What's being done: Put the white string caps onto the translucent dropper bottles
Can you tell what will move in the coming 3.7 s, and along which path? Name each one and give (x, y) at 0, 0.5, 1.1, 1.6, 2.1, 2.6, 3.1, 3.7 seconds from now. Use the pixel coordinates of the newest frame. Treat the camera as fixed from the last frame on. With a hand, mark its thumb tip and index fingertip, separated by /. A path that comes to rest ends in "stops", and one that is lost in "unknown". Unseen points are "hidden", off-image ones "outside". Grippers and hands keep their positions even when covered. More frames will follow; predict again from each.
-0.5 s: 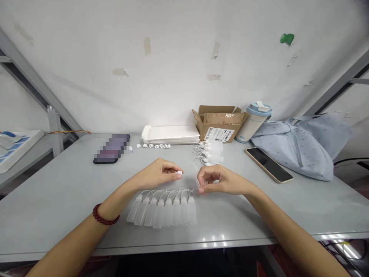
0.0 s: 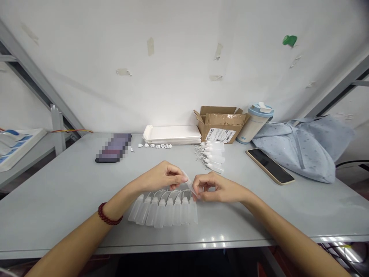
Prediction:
white string cap: (186, 179) (187, 179) (188, 175) stops
translucent dropper bottle: (192, 187) (195, 180) (197, 176) (197, 175) (197, 169) stops
left hand: (190, 179)/(182, 189) (191, 180)/(183, 189) (192, 172)/(187, 186) (191, 176)/(190, 184) (191, 169)/(187, 181) (190, 169)/(185, 184) (188, 167)/(180, 185) (191, 176)/(186, 179)
right hand: (200, 198)/(199, 198) (199, 177)/(198, 182) (200, 171)/(198, 175) (199, 172)/(200, 172) (198, 169)/(198, 167) (199, 169)/(194, 172) (200, 168)/(196, 173) (199, 165)/(203, 180)

